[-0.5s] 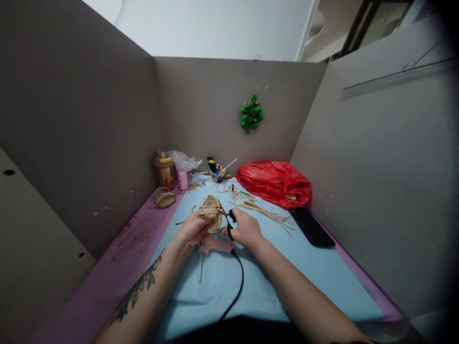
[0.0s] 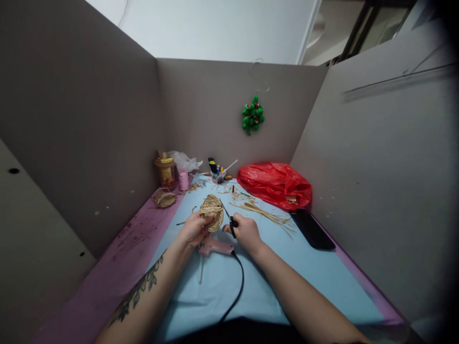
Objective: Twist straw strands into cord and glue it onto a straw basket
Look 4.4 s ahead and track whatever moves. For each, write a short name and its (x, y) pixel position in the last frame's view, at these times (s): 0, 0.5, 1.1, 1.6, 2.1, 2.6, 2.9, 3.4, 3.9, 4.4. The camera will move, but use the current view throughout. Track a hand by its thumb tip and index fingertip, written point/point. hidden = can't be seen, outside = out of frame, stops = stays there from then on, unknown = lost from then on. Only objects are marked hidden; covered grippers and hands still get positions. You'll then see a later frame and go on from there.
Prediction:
left hand: (217, 216)/(216, 213) (217, 219)/(216, 215) (221, 225)/(221, 219) (220, 221)/(218, 217) (219, 219)/(217, 215) (220, 219)/(220, 214) (219, 219)/(218, 215) (219, 218)/(218, 214) (215, 214)/(211, 205) (212, 212)/(206, 204)
right hand: (226, 224)/(234, 228) (227, 227)/(228, 220) (224, 227)/(229, 225) (223, 227)/(230, 226) (223, 226)/(232, 229) (223, 228)/(229, 227) (225, 228)/(229, 225) (222, 226)/(228, 226) (221, 227)/(222, 225) (221, 234)/(229, 236)

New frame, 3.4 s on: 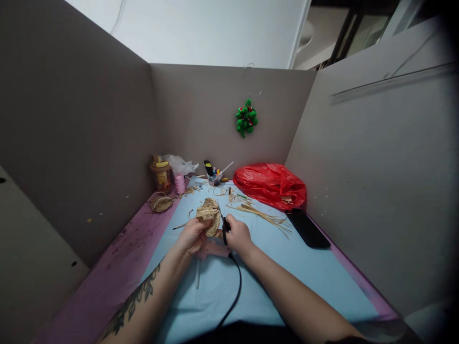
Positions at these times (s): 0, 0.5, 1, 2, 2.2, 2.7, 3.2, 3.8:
small woven straw basket: (209, 216) (203, 213) (201, 211) (202, 215) (202, 216) (201, 215) (202, 217) (205, 215)
black-handled scissors: (224, 222) (224, 221) (222, 228) (224, 233) (225, 232) (226, 231) (227, 232) (224, 222)
left hand: (215, 221)/(214, 217) (210, 218)/(206, 209) (208, 216)/(202, 207) (202, 216)/(200, 210) (201, 215)/(198, 210) (199, 214)/(197, 210) (200, 216)/(198, 212) (210, 219)/(209, 216)
right hand: (218, 229)/(225, 229) (217, 231)/(218, 228) (217, 237)/(225, 239) (222, 232)/(223, 250) (223, 229)/(230, 251) (220, 230)/(230, 248) (220, 231)/(231, 248) (219, 232)/(223, 224)

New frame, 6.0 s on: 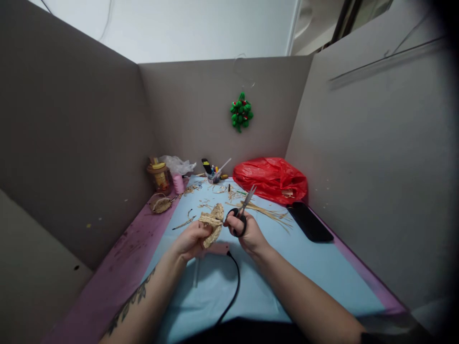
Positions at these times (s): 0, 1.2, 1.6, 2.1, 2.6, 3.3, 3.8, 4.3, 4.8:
small woven straw basket: (213, 225) (243, 226) (242, 224) (240, 232) (237, 232) (232, 226) (232, 227) (241, 218) (248, 219)
black-handled scissors: (241, 211) (268, 210) (266, 218) (257, 229) (256, 234) (256, 228) (254, 229) (267, 208) (268, 208)
left hand: (215, 237)/(219, 225) (239, 223)/(237, 214) (238, 220)/(235, 217) (235, 229)/(237, 227) (233, 228)/(233, 227) (229, 222)/(229, 218) (229, 225)/(229, 220) (235, 217)/(229, 214) (239, 223)/(233, 219)
right hand: (227, 217)/(229, 221) (257, 218)/(261, 213) (260, 230)/(257, 216) (261, 248)/(257, 228) (258, 252)/(261, 237) (254, 242)/(257, 235) (252, 240)/(264, 237) (254, 215)/(255, 211) (257, 213)/(262, 210)

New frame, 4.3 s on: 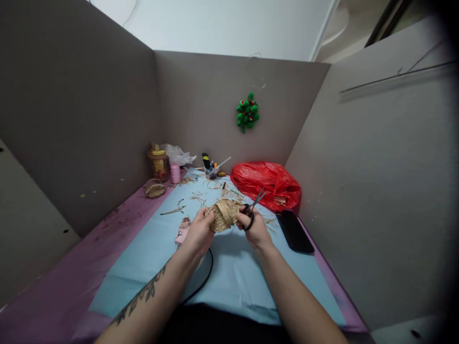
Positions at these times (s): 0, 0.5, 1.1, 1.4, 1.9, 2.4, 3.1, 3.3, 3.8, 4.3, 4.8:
small woven straw basket: (224, 214) (230, 216) (216, 208) (213, 201) (219, 212) (217, 212) (219, 213) (220, 214) (216, 209) (220, 207) (216, 209)
black-handled scissors: (250, 209) (253, 209) (243, 208) (237, 221) hidden hidden hidden hidden hidden hidden hidden
left hand: (217, 212)/(213, 208) (220, 218)/(216, 213) (213, 207)/(210, 210) (211, 201)/(208, 203) (213, 210)/(212, 214) (216, 217)/(213, 215) (218, 216)/(213, 217) (218, 218)/(214, 217) (216, 215)/(217, 217) (210, 216)/(206, 196) (212, 214)/(214, 204)
right hand: (236, 214)/(240, 210) (240, 212)/(247, 210) (238, 217)/(241, 217) (244, 221)/(242, 225) (222, 219)/(221, 219) (221, 219)/(220, 218) (228, 213)/(222, 218) (223, 215)/(223, 220) (224, 216)/(223, 215) (231, 209)/(232, 217) (231, 208)/(233, 201)

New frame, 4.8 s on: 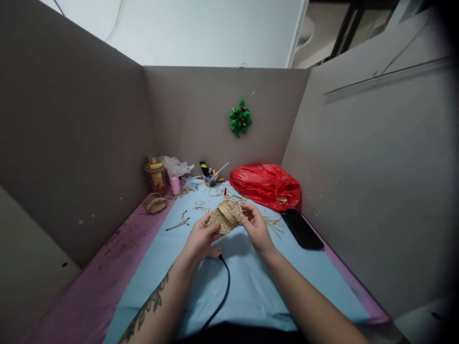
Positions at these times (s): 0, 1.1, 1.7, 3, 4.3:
small woven straw basket: (226, 217) (215, 223) (207, 223) (224, 216) (220, 216)
left hand: (223, 224)/(222, 212) (194, 211)/(217, 207) (190, 212)/(211, 207) (216, 219)/(209, 208) (222, 231)/(222, 230)
right hand: (242, 215)/(242, 207) (208, 257)/(207, 227) (197, 264)/(194, 229) (238, 211)/(239, 217) (232, 215)/(236, 220)

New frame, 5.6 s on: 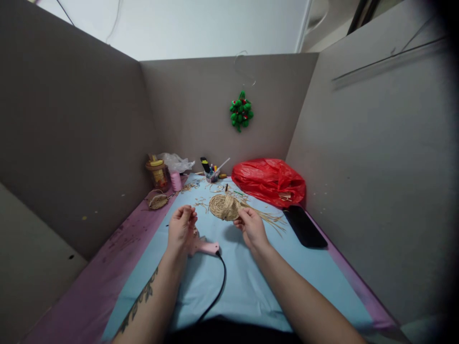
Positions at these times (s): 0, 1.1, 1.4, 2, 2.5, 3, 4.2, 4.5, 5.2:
small woven straw basket: (224, 207) (193, 206) (198, 212) (214, 215) (211, 217) (184, 215) (182, 228) stops
left hand: (190, 206)/(190, 209) (159, 215)/(163, 220) (173, 220)/(171, 219) (195, 217)/(192, 216) (186, 218)/(188, 218) (156, 209)/(166, 207) (175, 229)/(178, 206) (177, 230)/(183, 209) (181, 231)/(184, 208)
right hand: (238, 208)/(242, 215) (203, 205)/(209, 208) (210, 209)/(215, 213) (227, 214)/(230, 217) (224, 215)/(227, 219) (195, 209)/(200, 213) (189, 199)/(189, 203) (183, 205)/(181, 209) (185, 209)/(185, 211)

